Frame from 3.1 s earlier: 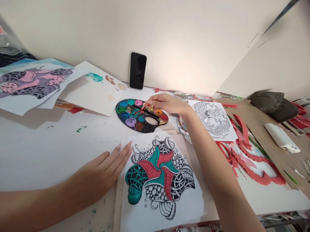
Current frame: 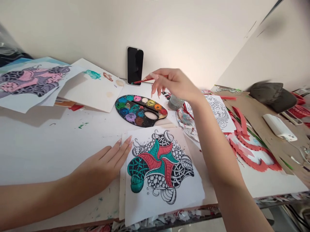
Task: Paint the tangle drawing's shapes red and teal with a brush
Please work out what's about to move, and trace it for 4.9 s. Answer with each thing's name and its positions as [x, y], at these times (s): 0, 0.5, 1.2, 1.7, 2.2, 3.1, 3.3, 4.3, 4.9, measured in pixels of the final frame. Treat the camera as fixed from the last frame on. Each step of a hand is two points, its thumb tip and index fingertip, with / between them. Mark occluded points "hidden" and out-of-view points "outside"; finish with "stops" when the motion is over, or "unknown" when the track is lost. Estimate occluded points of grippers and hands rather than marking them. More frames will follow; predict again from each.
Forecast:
thin red paintbrush: [147, 80] [184, 113] [175, 123] [185, 136] [176, 140] [179, 145] [179, 144] stops
left hand: [116, 160]/[131, 146] [116, 158]/[133, 145] [115, 160]/[128, 146] [114, 159]/[127, 147] [113, 159]/[139, 148] [111, 160]/[128, 143] [112, 161]/[130, 143] [112, 161]/[138, 147] [113, 163]/[133, 143]
right hand: [148, 73]/[145, 85] [196, 95]/[185, 113] [178, 120]/[174, 121] [194, 110]/[182, 135] [167, 124]/[173, 139] [148, 151]/[179, 151] [149, 148]/[179, 151] [148, 148]/[176, 153] [152, 145]/[178, 155]

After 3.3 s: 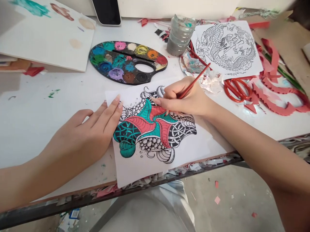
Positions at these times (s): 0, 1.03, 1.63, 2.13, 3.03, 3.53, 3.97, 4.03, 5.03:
left hand: [104, 129]/[121, 106] [105, 129]/[129, 105] [106, 130]/[125, 104] [102, 128]/[126, 105] [107, 129]/[131, 106] [104, 129]/[128, 106] [105, 129]/[128, 105] [105, 129]/[128, 106] [105, 129]/[125, 105]
right hand: [144, 101]/[187, 102] [143, 104]/[184, 104] [149, 101]/[186, 107] [156, 102]/[186, 104] [161, 103]/[187, 105] [158, 103]/[187, 103] [158, 102]/[186, 105] [157, 102]/[186, 105] [155, 107]/[186, 104]

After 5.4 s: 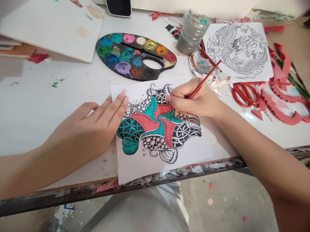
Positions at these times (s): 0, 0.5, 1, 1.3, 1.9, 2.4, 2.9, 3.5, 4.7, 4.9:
thin red paintbrush: [199, 86] [196, 90] [199, 87] [198, 87] [198, 86] [196, 88] [156, 37] [141, 39] [137, 46] [138, 43]
left hand: [110, 124]/[134, 101] [107, 124]/[134, 99] [109, 121]/[125, 101] [110, 125]/[132, 99] [108, 124]/[134, 100] [108, 123]/[129, 102] [110, 121]/[124, 104] stops
right hand: [167, 103]/[198, 105] [165, 104]/[196, 104] [162, 101]/[195, 104] [161, 102]/[196, 104] [157, 105]/[194, 107] [183, 56]/[175, 104] outside/[147, 46] [108, 17]/[138, 47] [111, 26]/[133, 58] [109, 22]/[134, 55]

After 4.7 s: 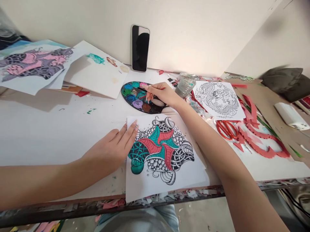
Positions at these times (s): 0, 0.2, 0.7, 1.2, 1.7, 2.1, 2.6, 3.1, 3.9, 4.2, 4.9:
thin red paintbrush: [150, 94] [151, 93] [154, 91] [155, 86] [173, 136] [170, 136] [168, 137] [168, 137] [170, 138] [172, 137] [174, 136]
red and teal tangle drawing sheet: [161, 150] [161, 150] [161, 150] [158, 148] [136, 156] [135, 153] stops
left hand: [122, 142]/[135, 130] [122, 142]/[135, 130] [122, 142]/[134, 130] [109, 136]/[133, 130] [95, 125]/[113, 126] [120, 107]/[119, 108] [129, 111]/[125, 111] [127, 111]/[125, 107] [127, 108]/[123, 104] stops
right hand: [136, 84]/[146, 99] [136, 83]/[147, 98] [141, 77]/[150, 94] [145, 61]/[149, 92] [143, 134]/[161, 149] [141, 140]/[162, 147] [140, 144]/[168, 144] [141, 141]/[169, 144] [146, 142]/[171, 141] [150, 142]/[170, 143] [152, 143]/[171, 143]

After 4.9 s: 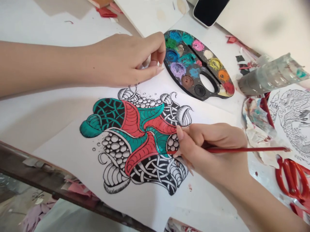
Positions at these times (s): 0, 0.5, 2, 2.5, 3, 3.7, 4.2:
thin red paintbrush: [227, 150] [225, 150] [230, 153] [233, 151] [232, 152] [229, 151] [228, 153]
right hand: [173, 136]/[211, 157] [168, 133]/[209, 157] [165, 135]/[215, 156] [168, 135]/[215, 153] [170, 135]/[218, 152] [168, 132]/[211, 155] [167, 132]/[212, 157]

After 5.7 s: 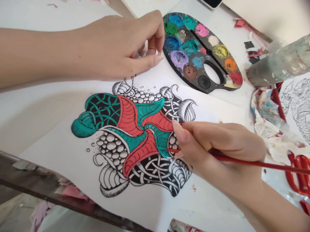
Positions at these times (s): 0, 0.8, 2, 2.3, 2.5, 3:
thin red paintbrush: [237, 161] [236, 158] [240, 152] [239, 158] stops
right hand: [166, 132]/[213, 163] [163, 128]/[203, 163] [162, 124]/[198, 162] [161, 127]/[200, 164] [161, 125]/[199, 163] [165, 124]/[201, 165]

